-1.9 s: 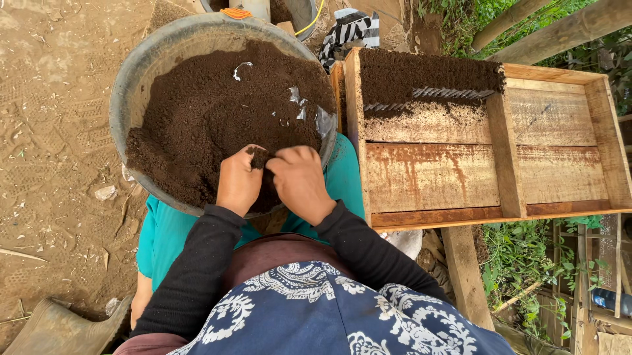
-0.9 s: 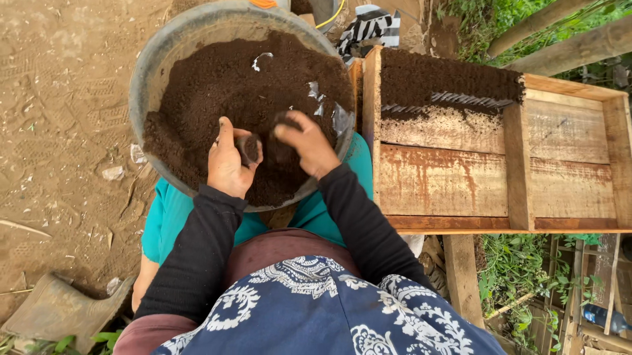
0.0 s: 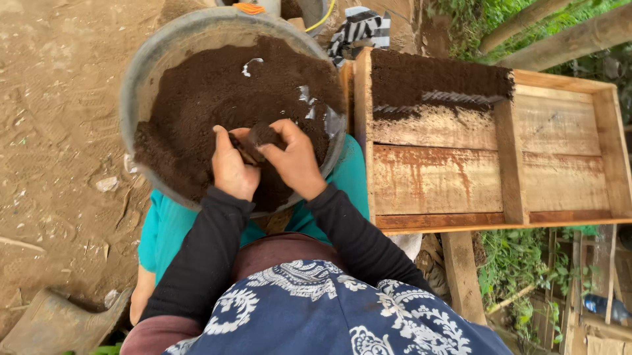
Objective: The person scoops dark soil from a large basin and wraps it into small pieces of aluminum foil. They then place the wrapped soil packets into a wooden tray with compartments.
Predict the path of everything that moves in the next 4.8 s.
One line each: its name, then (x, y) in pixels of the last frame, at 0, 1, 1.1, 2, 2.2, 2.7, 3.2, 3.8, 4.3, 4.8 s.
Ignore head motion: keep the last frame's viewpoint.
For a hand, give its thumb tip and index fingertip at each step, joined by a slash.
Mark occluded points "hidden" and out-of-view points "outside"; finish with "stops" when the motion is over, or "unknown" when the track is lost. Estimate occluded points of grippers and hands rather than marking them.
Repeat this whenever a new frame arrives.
small silvery plastic seedling bag: (261, 139) (425, 97) hidden hidden hidden hidden hidden hidden hidden hidden
small silvery plastic seedling bag: (311, 109) (311, 109) (311, 109) (290, 165) (277, 151) (272, 157) (262, 167) (219, 151) (258, 155) (256, 155)
left hand: (215, 129)/(247, 134) (238, 134)/(246, 142) (238, 132)/(247, 142) (289, 161)/(289, 153) (274, 157)/(277, 151) (275, 160)/(273, 175) (261, 164)/(262, 155) (199, 141)/(210, 134) (254, 161)/(260, 165) (256, 162)/(265, 159)
right hand: (259, 150)/(264, 134) (421, 96)/(425, 89) (409, 85)/(407, 83) (301, 153)/(299, 151) (287, 160)/(287, 149) (286, 158)/(286, 153) (267, 166)/(264, 161) (247, 168)/(247, 155) (268, 108)/(272, 93) (269, 144)/(263, 131)

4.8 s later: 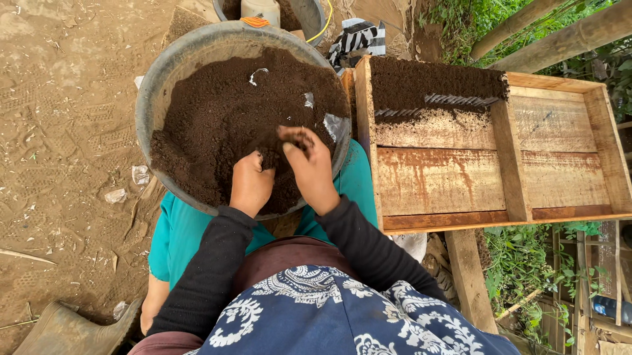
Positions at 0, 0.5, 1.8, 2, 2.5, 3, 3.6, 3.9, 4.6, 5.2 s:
small silvery plastic seedling bag: (267, 160) (253, 163) (241, 160) (233, 160) (241, 161) (251, 151) (441, 106) (428, 109) hidden hidden
small silvery plastic seedling bag: hidden hidden hidden hidden hidden hidden hidden hidden (332, 124) (303, 147)
left hand: (268, 165)/(276, 163) (237, 139)/(261, 153) (222, 142)/(234, 148) (217, 146)/(232, 157) (212, 140)/(230, 157) (215, 139)/(240, 137) (255, 136)/(258, 147) (265, 140)/(262, 150) (257, 147)/(264, 152) (274, 148)/(281, 149)
right hand: (284, 146)/(277, 135) (269, 170)/(256, 157) (259, 170)/(241, 158) (263, 153)/(250, 146) (259, 143)/(262, 128) (244, 156)/(256, 136) (444, 107)/(447, 104) (428, 107)/(434, 111) (330, 144)/(330, 148) (317, 139)/(318, 140)

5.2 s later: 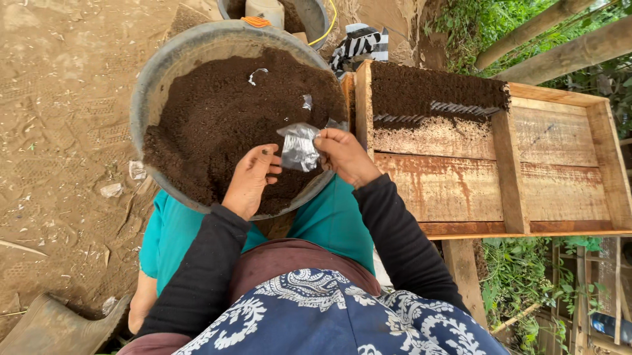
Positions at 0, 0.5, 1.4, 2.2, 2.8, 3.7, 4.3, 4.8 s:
small silvery plastic seedling bag: (299, 148) (272, 152) (262, 154) (221, 144) (259, 163) (266, 159) (244, 164) (250, 162)
left hand: (269, 148)/(277, 149) (262, 153)/(265, 155) (254, 149)/(261, 157) (202, 139)/(211, 128) (258, 165)/(260, 169) (253, 145)/(255, 142) (218, 138)/(241, 153) (225, 146)/(244, 147)
right hand: (314, 141)/(315, 141) (308, 140)/(319, 126) (260, 168)/(261, 149) (218, 163)/(216, 144) (272, 105)/(273, 90) (276, 172)/(270, 168) (255, 182)/(250, 161) (253, 125)/(257, 108)

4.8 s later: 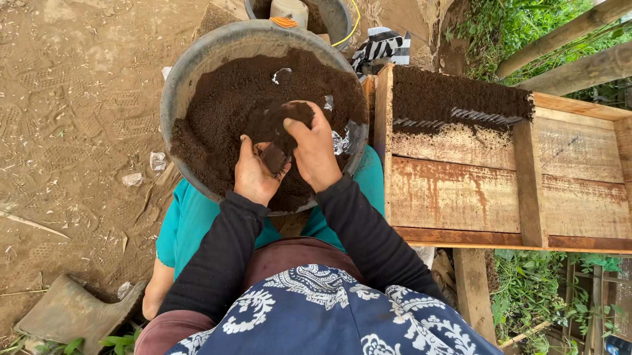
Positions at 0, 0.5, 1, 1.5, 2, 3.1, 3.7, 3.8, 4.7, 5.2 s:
small silvery plastic seedling bag: (273, 158) (256, 147) (263, 157) (305, 138) (481, 116) hidden hidden hidden hidden hidden
small silvery plastic seedling bag: (339, 143) (339, 143) (339, 143) (339, 143) (339, 143) (341, 133) (352, 157) (355, 159) (307, 177) (311, 167)
left hand: (249, 140)/(267, 143) (243, 130)/(260, 144) (233, 134)/(260, 145) (255, 121)/(282, 132) (251, 137)/(253, 147) (258, 144)/(263, 147) (268, 148)/(277, 152) (271, 146)/(279, 153) (290, 150)/(294, 164) (299, 162)/(300, 161)
right hand: (282, 121)/(287, 104) (290, 140)/(280, 132) (281, 127)/(284, 114) (305, 143)/(312, 133) (478, 116)/(482, 118) (329, 130)/(328, 127) (335, 127)/(331, 127) (334, 131)/(327, 131) (304, 157)/(301, 135) (314, 147)/(314, 127)

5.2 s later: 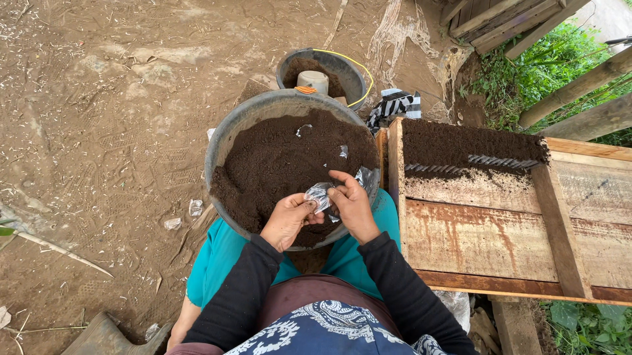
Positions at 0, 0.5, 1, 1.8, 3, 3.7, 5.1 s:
small silvery plastic seedling bag: (319, 196) (307, 193) (293, 191) (285, 196) (272, 177) (296, 195) (276, 188)
left hand: (318, 203)/(319, 202) (309, 191)/(318, 201) (293, 193)/(296, 192) (282, 191)/(284, 188) (281, 186)/(286, 184) (294, 196)/(299, 194) (257, 175)/(274, 185)
right hand: (330, 189)/(330, 172) (312, 197)/(311, 196) (300, 200)/(297, 197) (314, 157)/(305, 156) (309, 214)/(316, 212) (315, 167)/(321, 154) (298, 186)/(315, 175)

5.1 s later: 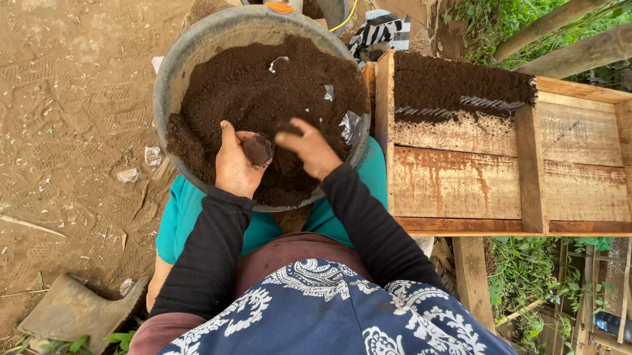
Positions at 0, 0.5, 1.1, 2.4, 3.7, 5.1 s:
small silvery plastic seedling bag: (258, 150) (265, 153) (254, 153) (492, 105) hidden hidden
small silvery plastic seedling bag: (324, 152) (324, 152) (324, 152) (324, 152) (310, 147) (238, 134)
left hand: (226, 125)/(250, 137) (234, 137)/(257, 138) (229, 125)/(248, 140) (261, 137)/(262, 145) (275, 144)/(276, 145) (216, 125)/(224, 115)
right hand: (277, 136)/(294, 120) (275, 114)/(278, 94) (256, 167)/(249, 141) (485, 102)/(494, 106) (315, 137)/(316, 142) (233, 154)/(230, 129)

